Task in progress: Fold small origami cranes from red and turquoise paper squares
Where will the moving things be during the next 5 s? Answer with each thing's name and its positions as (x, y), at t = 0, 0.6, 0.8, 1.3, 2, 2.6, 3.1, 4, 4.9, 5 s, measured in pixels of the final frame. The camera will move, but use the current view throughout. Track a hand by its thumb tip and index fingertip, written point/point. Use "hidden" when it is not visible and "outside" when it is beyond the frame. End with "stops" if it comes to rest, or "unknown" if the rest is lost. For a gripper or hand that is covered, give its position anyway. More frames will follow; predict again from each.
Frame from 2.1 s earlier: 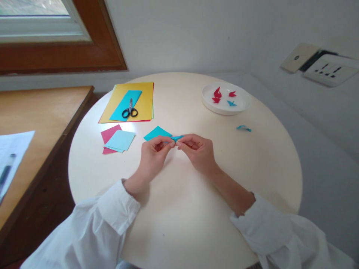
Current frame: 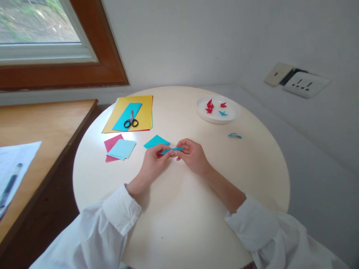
partly folded turquoise paper crane: (172, 150) (171, 140) (173, 139) (173, 142) (172, 143) (171, 143) (172, 142) (172, 144) (171, 141) (171, 141)
left hand: (173, 151)/(173, 154) (172, 140)/(169, 144) (172, 140)/(169, 144) (173, 142)/(170, 142) (175, 144)/(172, 144) stops
right hand: (172, 152)/(177, 148) (173, 144)/(175, 144) (171, 145)/(173, 146) (173, 145)/(175, 145) stops

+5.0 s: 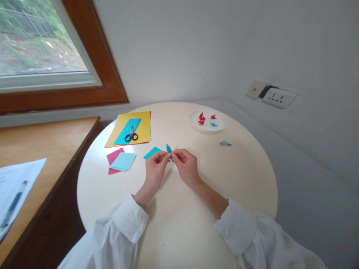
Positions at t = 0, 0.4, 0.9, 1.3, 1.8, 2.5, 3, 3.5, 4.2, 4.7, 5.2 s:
partly folded turquoise paper crane: (169, 152) (170, 153) (170, 156) (169, 157) (167, 156) (159, 150) (166, 154) (156, 150) (167, 156) (170, 156) (170, 158)
left hand: (172, 154)/(170, 156) (171, 155)/(167, 153) (171, 158)/(168, 155) (172, 157)/(169, 159) (170, 155)/(167, 160) (163, 151)/(161, 155) (170, 154)/(167, 159) (160, 149)/(159, 155) (172, 156)/(166, 154) (173, 159)/(171, 157) (171, 159)/(171, 158)
right hand: (172, 154)/(171, 155) (172, 153)/(173, 153) (171, 157)/(170, 157) (171, 158)/(171, 158) (167, 160)/(169, 159) (167, 159)/(167, 162) (166, 160)/(167, 164) (166, 160)/(167, 162) (170, 158)/(170, 155) (172, 158)/(171, 155) (173, 160)/(172, 158)

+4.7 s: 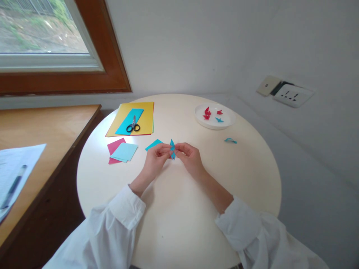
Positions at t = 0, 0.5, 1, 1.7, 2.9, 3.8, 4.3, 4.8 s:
left hand: (176, 152)/(174, 150) (173, 152)/(173, 151) (174, 151)/(174, 149) (177, 154)/(169, 152) (175, 153)/(167, 151) (174, 152)/(165, 150) (171, 147)/(161, 147) (175, 148)/(171, 155)
right hand: (174, 151)/(174, 148) (176, 153)/(174, 151) (174, 153)/(173, 151) (174, 151)/(175, 152) (174, 154)/(173, 152) (172, 152)/(173, 150) (168, 152)/(171, 157) (170, 154)/(172, 161)

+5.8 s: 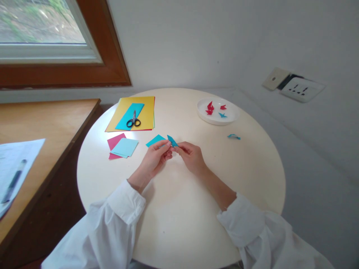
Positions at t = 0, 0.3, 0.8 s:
left hand: (175, 144)/(171, 148) (174, 144)/(172, 144) (175, 144)/(176, 141)
right hand: (174, 148)/(172, 150) (177, 145)/(175, 139) (178, 145)/(175, 146)

